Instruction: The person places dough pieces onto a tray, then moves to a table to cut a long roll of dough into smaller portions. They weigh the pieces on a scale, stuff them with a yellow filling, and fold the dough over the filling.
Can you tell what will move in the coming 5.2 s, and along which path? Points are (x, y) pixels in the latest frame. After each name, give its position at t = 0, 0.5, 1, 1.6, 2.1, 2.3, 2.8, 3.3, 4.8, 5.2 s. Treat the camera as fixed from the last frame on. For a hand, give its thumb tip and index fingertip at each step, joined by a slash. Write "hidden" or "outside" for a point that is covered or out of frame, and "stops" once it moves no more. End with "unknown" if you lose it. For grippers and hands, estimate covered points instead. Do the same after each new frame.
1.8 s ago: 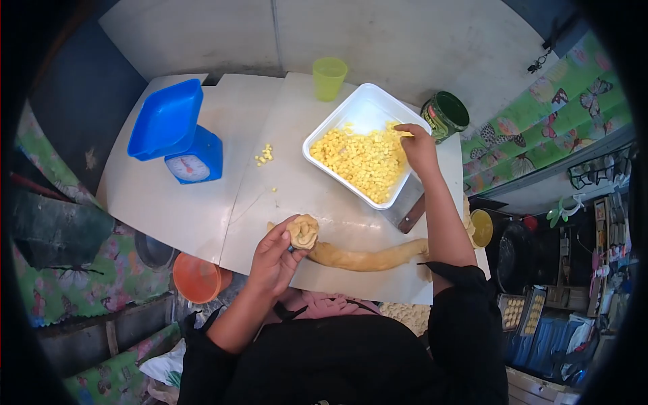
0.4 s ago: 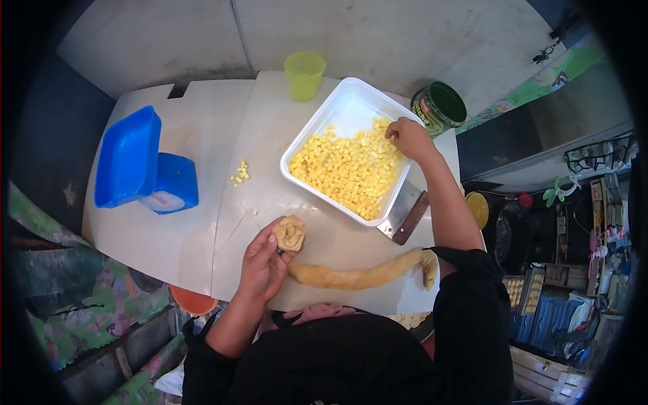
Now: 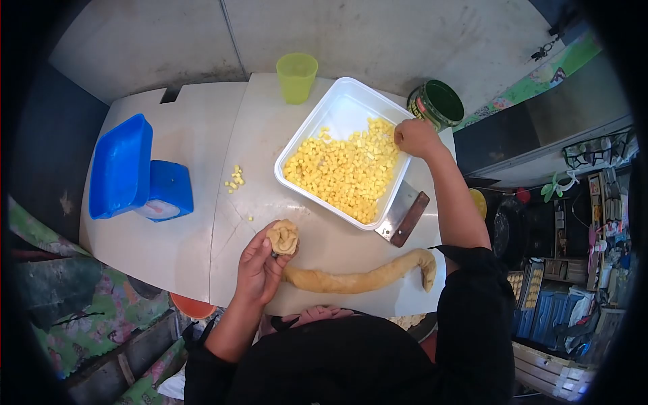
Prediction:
oval dough piece: (282, 238) (295, 231) (290, 239) (267, 287) (219, 291) (217, 287) (195, 256) (170, 235) (169, 228) (169, 228)
bow-shaped dough piece: hidden hidden hidden hidden hidden hidden hidden hidden (114, 159) (140, 160)
metal dough scraper with wooden handle: (403, 215) (403, 215) (403, 215) (403, 215) (403, 215) (403, 215) (403, 215) (405, 214) (294, 286) (298, 282)
left hand: (265, 239)/(277, 222) (276, 233)/(288, 217) (281, 254)/(280, 227) (259, 303)/(256, 289) (211, 292)/(209, 282) (209, 295)/(208, 285) (179, 271)/(178, 252) (174, 251)/(171, 231) (91, 183)/(89, 166) (122, 173)/(119, 159)
right hand: (404, 143)/(400, 143) (384, 136)/(380, 133) (295, 261)/(294, 247) (277, 284)/(269, 273) (221, 299)/(224, 290) (222, 288)/(222, 280) (184, 259)/(186, 225) (411, 220)/(444, 216) (294, 309)/(317, 271) (299, 305)/(322, 269)

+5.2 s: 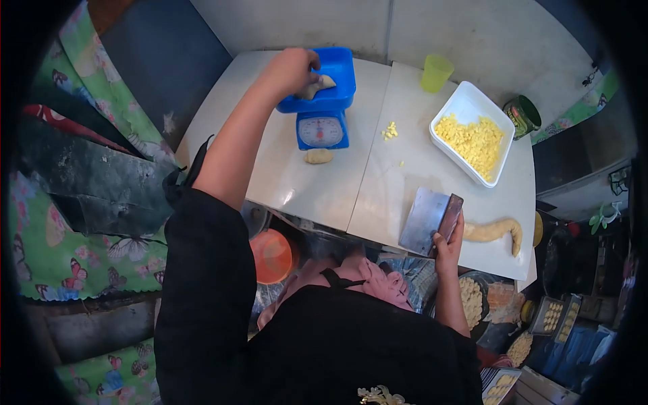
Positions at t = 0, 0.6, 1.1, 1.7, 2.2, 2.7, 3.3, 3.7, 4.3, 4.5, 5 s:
bow-shaped dough piece: (317, 86) (314, 88) (348, 176) (333, 200) stops
plump dough piece: hidden hidden hidden hidden (441, 229) (354, 88) (319, 85) (313, 86) (353, 70) (406, 201) (404, 204)
metal dough scraper with wooden handle: (431, 223) (430, 222) (469, 223) (465, 216) (460, 211) (441, 206) (427, 212) (427, 211) (466, 218) (478, 220) (474, 223)
left hand: (315, 83)/(312, 72) (319, 74)/(313, 60) (344, 171)/(354, 163) (439, 235)/(449, 219) (435, 235)/(446, 222) (354, 98)/(358, 70) (317, 75)/(318, 57) (321, 68)/(315, 50) (336, 77)/(345, 63) (394, 202)/(405, 197) (450, 222)/(458, 211)
right hand: (437, 237)/(457, 208) (436, 235)/(456, 206) (472, 237)/(497, 214) (466, 230)/(488, 195) (457, 230)/(479, 194) (450, 217)/(468, 180) (434, 224)/(451, 192) (434, 221)/(450, 192) (470, 229)/(494, 197) (481, 229)/(505, 202) (475, 232)/(499, 205)

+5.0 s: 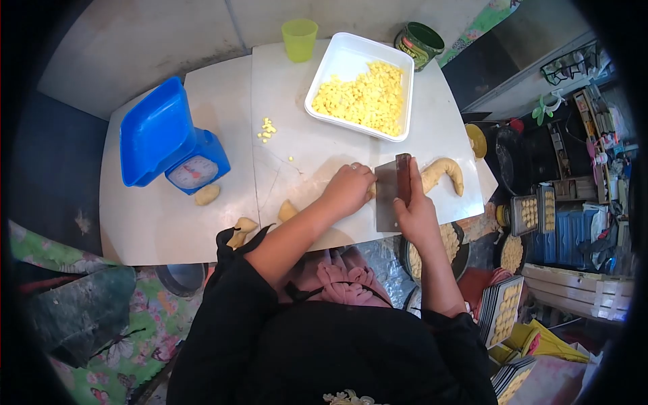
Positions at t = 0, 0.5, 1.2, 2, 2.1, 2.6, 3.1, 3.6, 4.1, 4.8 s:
plump dough piece: (289, 212) (289, 212) (291, 224) (343, 204) (351, 186) (355, 155) (340, 157) (339, 148) (316, 167) (259, 225)
small dough scrap: hidden (314, 191) (337, 205) hidden hidden hidden hidden hidden hidden hidden
metal dough scraper with wooden handle: (393, 193) (373, 183) (368, 170) stops
left hand: (369, 197)/(373, 181) (318, 199)/(314, 186) (287, 215)/(298, 203) (341, 180)/(334, 151) (343, 156)/(328, 135) (353, 161)/(350, 143) (333, 164)/(328, 150) (334, 150)/(329, 143) (309, 167)/(309, 163) (270, 223)/(271, 205)
right hand: (399, 203)/(418, 160) (384, 190)/(392, 153) (338, 212)/(339, 187) (341, 221)/(334, 208) (348, 207)/(349, 194) (386, 103)/(384, 91) (375, 84)/(369, 78) (377, 83)/(377, 81) (328, 187)/(320, 174) (273, 216)/(272, 200)

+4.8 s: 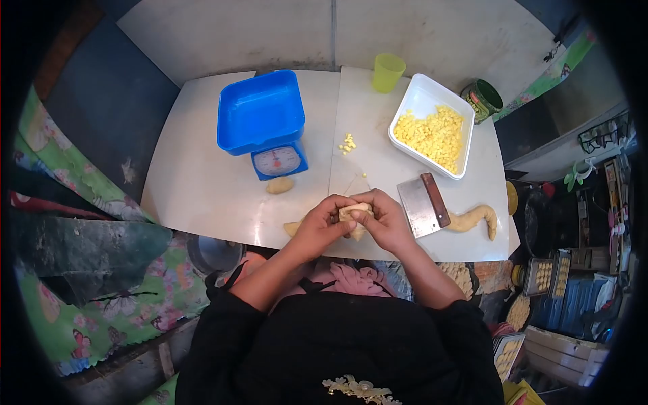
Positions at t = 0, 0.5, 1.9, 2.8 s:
bow-shaped dough piece: (294, 229) (294, 229) (402, 215) (406, 203)
plump dough piece: (355, 217) (339, 241) (291, 199) (291, 199)
left hand: (354, 220)/(356, 206) (342, 234)/(338, 231) (407, 219)/(408, 209) (408, 198)/(409, 190)
right hand: (354, 215)/(354, 203) (344, 230)/(345, 224) (437, 172)/(435, 166) (425, 195)/(425, 186)

